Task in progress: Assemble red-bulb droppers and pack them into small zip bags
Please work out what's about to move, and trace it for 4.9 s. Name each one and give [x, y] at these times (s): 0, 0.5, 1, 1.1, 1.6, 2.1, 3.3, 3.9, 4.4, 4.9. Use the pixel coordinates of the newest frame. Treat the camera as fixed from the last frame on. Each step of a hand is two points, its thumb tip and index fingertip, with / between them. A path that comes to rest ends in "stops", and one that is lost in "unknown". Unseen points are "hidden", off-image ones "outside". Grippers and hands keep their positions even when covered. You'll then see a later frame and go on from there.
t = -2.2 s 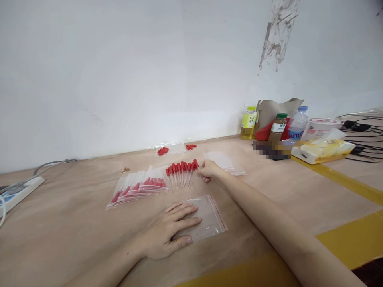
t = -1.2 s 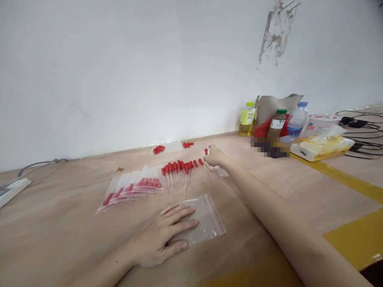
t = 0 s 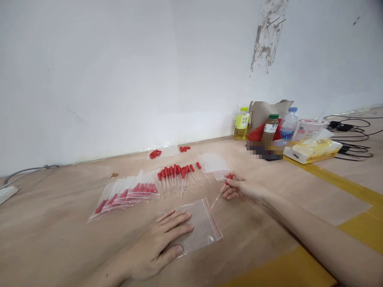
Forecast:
clear zip bag with red seal: [194, 226] [194, 226] [195, 224] [193, 223] [191, 222] [195, 218] stops
red-bulb dropper: [221, 191] [220, 190] [215, 199] [212, 205] [205, 221] [202, 221] [202, 228] [202, 228] [203, 225] [199, 230]
red-bulb dropper: [202, 171] [202, 171] [202, 171] [202, 171] [202, 171] [202, 171] hidden [227, 189] [215, 206] [200, 225]
left hand: [181, 249]/[195, 228] [181, 249]/[195, 227] [182, 249]/[196, 224] [181, 248]/[195, 222] [180, 248]/[191, 217] [179, 245]/[188, 221] [179, 249]/[192, 227] [179, 243]/[192, 227] [179, 243]/[190, 217] [179, 244]/[191, 218]
right hand: [225, 180]/[227, 178] [223, 181]/[226, 179] [222, 197]/[223, 194] [222, 205]/[223, 199] [215, 226]/[216, 216] [219, 218]/[211, 217] unknown

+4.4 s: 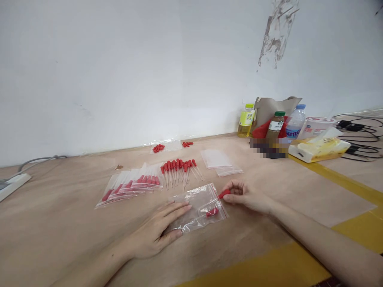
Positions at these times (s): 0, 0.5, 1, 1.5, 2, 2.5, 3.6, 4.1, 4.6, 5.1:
red-bulb dropper: [215, 199] [200, 216] stops
red-bulb dropper: [197, 169] [197, 169] [197, 169] [197, 169] [198, 167] [227, 183] [196, 213] stops
red-bulb dropper: hidden hidden hidden hidden hidden hidden hidden [188, 170] [222, 159] [222, 185]
red-bulb dropper: hidden hidden hidden hidden hidden hidden hidden hidden [183, 181] [197, 190]
right hand: [224, 198]/[225, 193] [221, 216]/[213, 208] [217, 215]/[215, 213] [204, 169]/[204, 168] [196, 167]/[197, 161] [225, 179]/[232, 168] [217, 188]/[217, 188] [188, 163]/[190, 165] [222, 145]/[223, 146] [229, 171]/[230, 172]

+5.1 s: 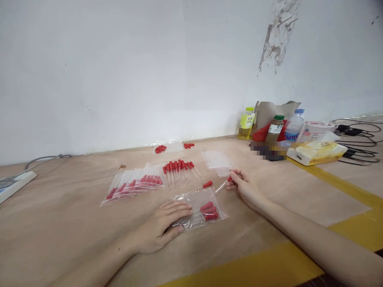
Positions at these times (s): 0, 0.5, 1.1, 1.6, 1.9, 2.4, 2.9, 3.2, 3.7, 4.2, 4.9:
clear zip bag with red seal: [199, 208] [199, 209] [198, 208] [198, 208] [198, 208] [198, 208] [198, 206] [196, 206] [197, 207] [201, 205] [229, 156]
red-bulb dropper: [223, 185] [204, 204] [195, 205] [195, 205] [195, 205] [195, 205] hidden hidden hidden hidden hidden
red-bulb dropper: [199, 189] [199, 189] [201, 189] [218, 175] [233, 176] [223, 181] [209, 193] [203, 196] [193, 201] hidden hidden
left hand: [183, 227]/[195, 213] [181, 228]/[194, 213] [182, 228]/[194, 213] [181, 227]/[194, 213] [180, 225]/[192, 211] [180, 226]/[193, 212] [180, 226]/[193, 212] [180, 226]/[193, 212] [180, 226]/[192, 210] [181, 224]/[192, 207] [179, 220]/[187, 209]
right hand: [230, 171]/[231, 173] [215, 197]/[215, 195] [213, 182]/[213, 183] [227, 165]/[226, 165] [242, 161]/[242, 164] [232, 170]/[232, 172] [219, 190]/[218, 185] [210, 192]/[209, 192] [205, 189]/[207, 196] [205, 193]/[209, 195] [241, 159]/[240, 154]

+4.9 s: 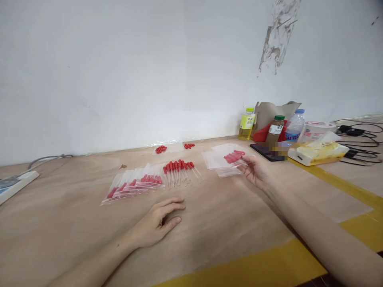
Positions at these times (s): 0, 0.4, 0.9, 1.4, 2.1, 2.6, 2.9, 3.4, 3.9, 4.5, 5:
clear zip bag with red seal: [229, 155] [213, 158] [208, 161] stops
clear zip bag with red seal: hidden hidden [230, 162] [226, 150] [193, 204] [190, 209] [193, 209] [193, 209] [193, 206] [196, 207] [197, 207]
red-bulb dropper: hidden hidden [194, 169] [194, 169] [194, 169] [210, 170] [219, 170] [218, 182] [207, 199] [196, 207] [196, 209]
left hand: [178, 219]/[187, 209] [178, 220]/[188, 208] [178, 220]/[189, 208] [179, 220]/[189, 207] [180, 228]/[190, 210] [181, 229]/[192, 216] [182, 228]/[193, 211] [182, 228]/[192, 211] [181, 227]/[189, 202] [179, 222]/[187, 209] [180, 222]/[190, 210]
right hand: [241, 159]/[240, 154] [219, 161]/[219, 158] [225, 161]/[233, 162] [230, 147]/[231, 148] [198, 184]/[197, 186] unknown

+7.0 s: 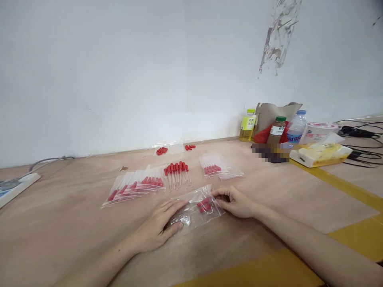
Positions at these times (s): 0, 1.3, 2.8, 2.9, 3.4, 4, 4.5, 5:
red-bulb dropper: hidden [195, 169] [196, 207] [196, 206] [196, 206] [196, 206] hidden hidden
red-bulb dropper: hidden [192, 173] [192, 173] [192, 173] [191, 173] [228, 177] [208, 194] [196, 201]
left hand: [180, 223]/[188, 203] [180, 224]/[191, 212] [181, 222]/[190, 204] [181, 222]/[190, 206] [181, 223]/[191, 209] [180, 223]/[190, 209] [180, 223]/[187, 199] [180, 222]/[188, 200]
right hand: [213, 203]/[209, 205] [192, 168]/[193, 164] [210, 201]/[208, 208] [214, 198]/[211, 203] [189, 170]/[193, 164] [229, 171]/[235, 163] [218, 186]/[219, 186] [208, 194]/[209, 195]

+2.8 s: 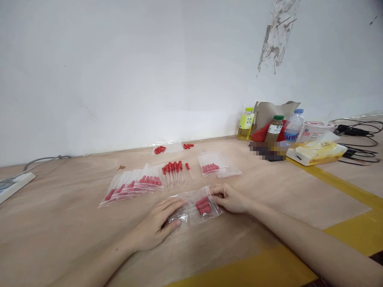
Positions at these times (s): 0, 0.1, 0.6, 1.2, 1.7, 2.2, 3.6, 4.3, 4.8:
red-bulb dropper: [190, 172] [190, 172] [189, 172] [225, 175] [206, 193] [194, 199] [190, 200] stops
red-bulb dropper: hidden hidden hidden hidden hidden hidden [183, 166] [223, 179] [210, 192]
right hand: [208, 200]/[206, 206] [212, 196]/[209, 201] [187, 169]/[191, 163] [227, 170]/[232, 161] [216, 185]/[217, 184] [206, 192]/[207, 194] [180, 153]/[182, 158] [230, 164]/[231, 169] [220, 179]/[222, 182]

